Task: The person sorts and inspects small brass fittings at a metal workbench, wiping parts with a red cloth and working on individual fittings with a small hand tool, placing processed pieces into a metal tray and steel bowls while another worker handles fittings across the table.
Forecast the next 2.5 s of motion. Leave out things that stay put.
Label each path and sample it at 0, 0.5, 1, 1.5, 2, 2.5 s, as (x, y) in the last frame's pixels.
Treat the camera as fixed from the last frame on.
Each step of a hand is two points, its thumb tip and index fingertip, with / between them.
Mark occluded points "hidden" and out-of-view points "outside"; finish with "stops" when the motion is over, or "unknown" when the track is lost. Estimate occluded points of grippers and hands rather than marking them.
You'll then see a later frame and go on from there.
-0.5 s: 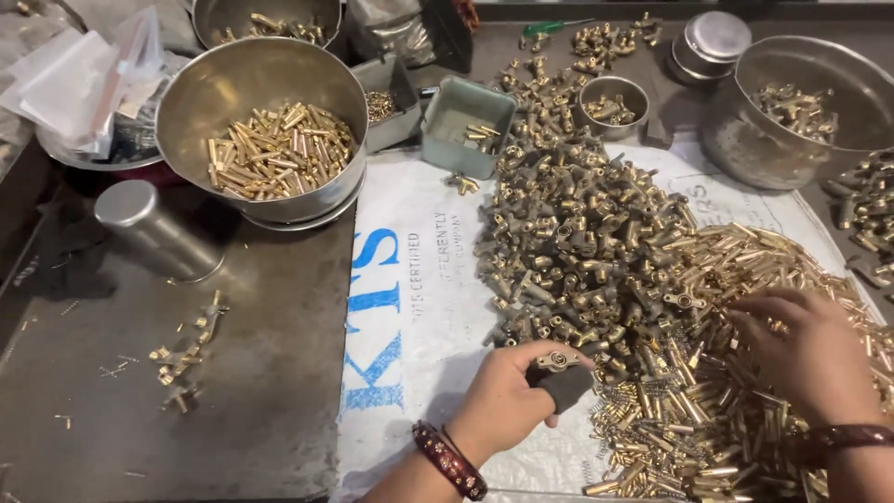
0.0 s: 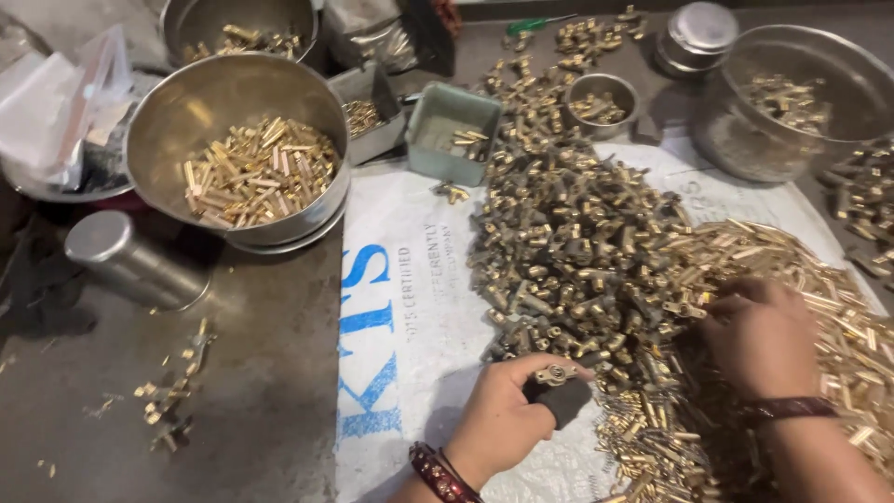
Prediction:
brass valve fitting: (555, 374) (571, 383) (581, 408) (565, 398) (562, 394) (517, 388)
flat black hand tool: (564, 401) (580, 411) (590, 440) (567, 423) (563, 427) (512, 357)
small brass pin: hidden (608, 367) (599, 395) (577, 387) hidden hidden
left hand: (553, 411)/(588, 378) (567, 419)/(592, 388) (591, 431)/(604, 391) (573, 420)/(579, 392) (580, 421)/(584, 418) (522, 352)/(540, 392)
right hand: (705, 314)/(707, 305) (650, 360)/(638, 337) (624, 384)/(611, 371) (597, 396)/(592, 375) (585, 402)/(575, 376) (587, 410)/(575, 386)

